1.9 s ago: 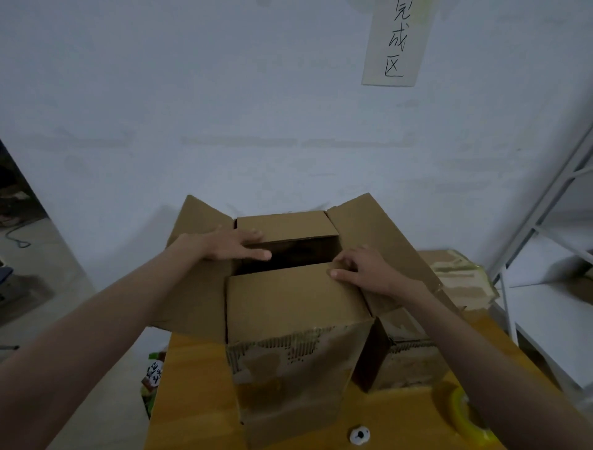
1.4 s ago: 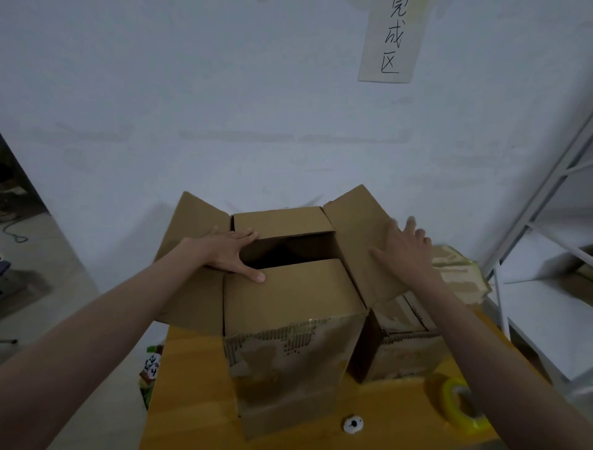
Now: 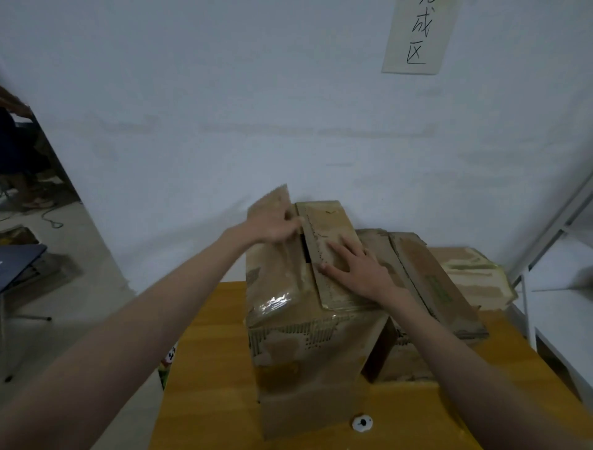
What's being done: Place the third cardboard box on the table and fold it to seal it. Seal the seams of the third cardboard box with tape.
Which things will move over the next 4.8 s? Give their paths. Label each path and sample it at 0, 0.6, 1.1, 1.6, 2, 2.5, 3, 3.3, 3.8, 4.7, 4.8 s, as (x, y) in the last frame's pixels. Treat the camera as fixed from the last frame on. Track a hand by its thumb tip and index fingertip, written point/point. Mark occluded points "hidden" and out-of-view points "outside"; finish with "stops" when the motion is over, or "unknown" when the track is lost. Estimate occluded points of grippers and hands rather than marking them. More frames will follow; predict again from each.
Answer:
large brown cardboard box: (310, 311) (301, 299) (301, 289) (300, 292) (294, 327) stops
yellow tape roll: (480, 407) (480, 407) (480, 407) (480, 407) (480, 407) (480, 407) (480, 407) (480, 407) (486, 413) (443, 389) (426, 372)
left hand: (305, 217)/(292, 215) (311, 289)/(300, 254) (297, 267)/(293, 242) (295, 273)/(277, 246) (286, 290)/(269, 269) (286, 278)/(275, 254) (389, 303)/(389, 275) (456, 362)/(453, 334) (457, 410)/(452, 385) (424, 369)/(438, 355) (408, 351)/(423, 337)
right hand: (321, 265)/(328, 241) (313, 297)/(324, 266) (311, 278)/(323, 246) (311, 278)/(331, 247) (303, 294)/(321, 270) (305, 284)/(319, 262) (414, 319)/(422, 291) (491, 379)/(499, 350) (488, 435)/(486, 408) (444, 412)/(447, 391) (424, 393)/(432, 375)

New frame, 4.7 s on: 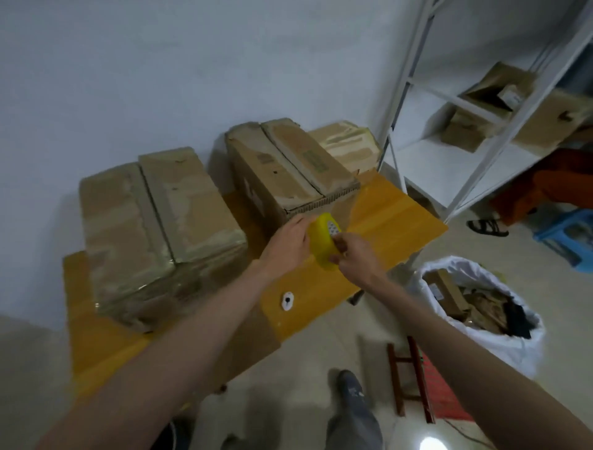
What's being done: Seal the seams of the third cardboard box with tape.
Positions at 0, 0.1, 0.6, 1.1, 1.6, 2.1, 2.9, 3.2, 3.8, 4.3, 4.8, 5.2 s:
yellow tape roll: (325, 238) (305, 228) (174, 183) (127, 177) (116, 163) (151, 168) (147, 171) (151, 172) (163, 193) (128, 185) (125, 194) (124, 195)
left hand: (306, 229)/(316, 213) (283, 217)/(294, 200) (149, 162)/(156, 152) (83, 161)/(98, 148) (91, 132)/(88, 134) (114, 119)/(111, 120) (135, 154)/(133, 156) (137, 165)/(141, 168) (146, 162)/(145, 162) (125, 170)/(145, 157) (125, 183)/(144, 163) (130, 203)/(152, 183)
right hand: (330, 255)/(331, 239) (307, 247)/(312, 230) (177, 204)/(185, 185) (131, 174)/(127, 167) (99, 145)/(126, 164) (107, 154)/(128, 143) (99, 150)/(111, 139) (101, 150)/(113, 138) (97, 159)/(131, 167) (96, 172)/(122, 176) (89, 178)/(130, 185) (101, 193)/(137, 185)

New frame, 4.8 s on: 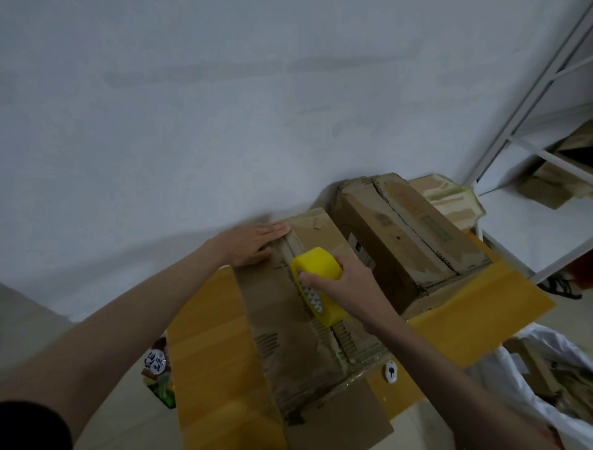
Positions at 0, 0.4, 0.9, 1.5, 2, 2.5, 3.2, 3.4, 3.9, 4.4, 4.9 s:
yellow tape roll: (321, 285) (318, 284) (346, 334) (343, 323) (338, 318) (365, 388) (401, 444) outside (367, 441) (355, 423) (355, 423)
left hand: (275, 248)/(287, 225) (283, 272)/(300, 250) (292, 278)/(304, 250) (303, 315)/(317, 278) (301, 310)/(317, 279) (308, 323)/(319, 276) (334, 387)/(337, 311) (333, 387)/(339, 314) (334, 388)/(341, 313) (334, 385)/(340, 312) (327, 382)/(335, 327)
right hand: (299, 272)/(317, 271) (304, 286)/(324, 272) (330, 309)/(346, 313) (328, 348)/(352, 317) (326, 338)/(352, 306) (347, 376)/(370, 366) (381, 414)/(391, 417) (382, 441)/(392, 441) (359, 448)/(362, 437) (382, 376)/(379, 388) (394, 373)/(381, 362)

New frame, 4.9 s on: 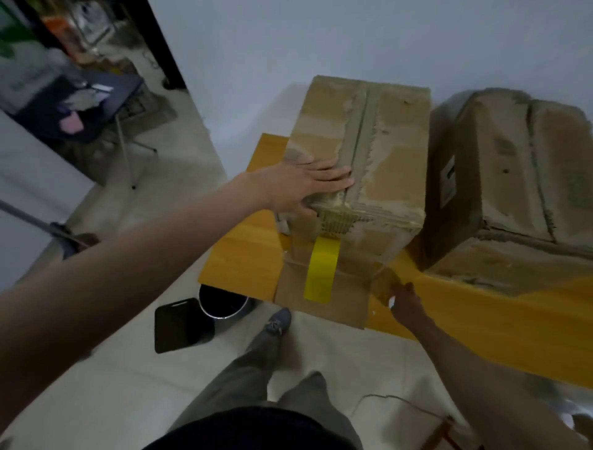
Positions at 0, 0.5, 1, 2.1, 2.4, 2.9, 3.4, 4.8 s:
yellow tape roll: (322, 269) (322, 269) (322, 272) (325, 286) (329, 293) (341, 301) (374, 312) (412, 264)
small white oval cutter: (392, 302) (393, 283) (370, 237) (373, 242) (401, 289) (394, 310) hidden (397, 311)
left hand: (317, 216)/(352, 177) (312, 218)/(339, 182) (331, 256)/(321, 251) (331, 262)/(321, 257) (337, 269)/(328, 262) (351, 284)/(343, 275) (383, 313)/(377, 286) (408, 240)/(428, 229)
right hand: (399, 302)/(394, 288) (397, 287)/(387, 285) (374, 244)/(362, 233) (370, 247)/(370, 242) (406, 290)/(400, 283) (405, 311)/(395, 306) (398, 281)/(386, 319) (402, 288)/(414, 283)

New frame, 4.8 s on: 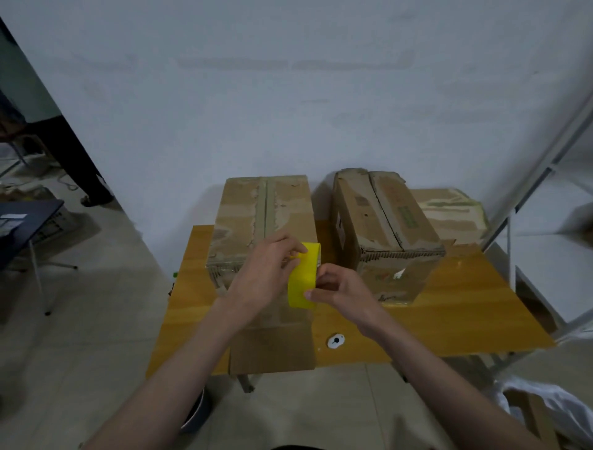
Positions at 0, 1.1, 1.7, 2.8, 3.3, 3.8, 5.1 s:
yellow tape roll: (304, 275) (336, 279) (351, 286) (371, 325) stops
left hand: (298, 261)/(306, 251) (316, 242)/(321, 234) (336, 259)/(336, 249) (285, 273)/(282, 237) (275, 260)/(271, 238) (268, 280)/(271, 247) (263, 203)/(265, 189)
right hand: (303, 292)/(312, 289) (340, 267)/(343, 269) (358, 278)/(362, 278) (358, 332)/(358, 306) (341, 272)/(344, 275) (270, 258)/(267, 250) (266, 203)/(268, 190)

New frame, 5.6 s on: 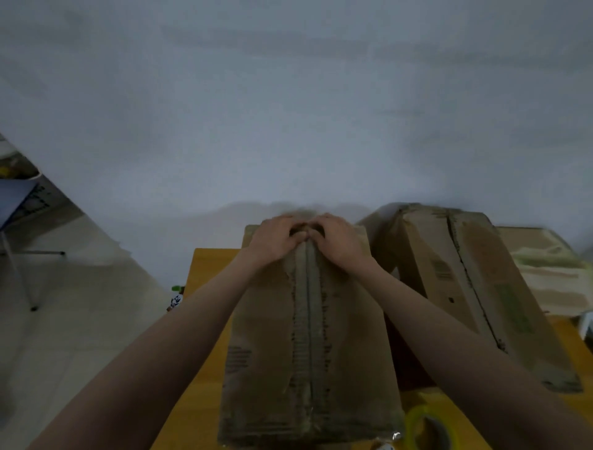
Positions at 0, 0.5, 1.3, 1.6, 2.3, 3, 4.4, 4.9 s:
yellow tape roll: (430, 431) (430, 431) (430, 431) (430, 431) (425, 431) (441, 440) (416, 399) (388, 430)
left hand: (307, 231)/(308, 223) (306, 227)/(306, 225) (428, 329)/(427, 285) (478, 413)/(471, 371) outside/(398, 437) outside/(442, 438) (357, 377)/(353, 380) (310, 426)/(304, 399)
right hand: (310, 229)/(306, 226) (315, 223)/(312, 224) (474, 343)/(474, 303) (508, 419)/(501, 387) outside/(423, 447) outside (458, 420)/(436, 412) outside/(384, 430)

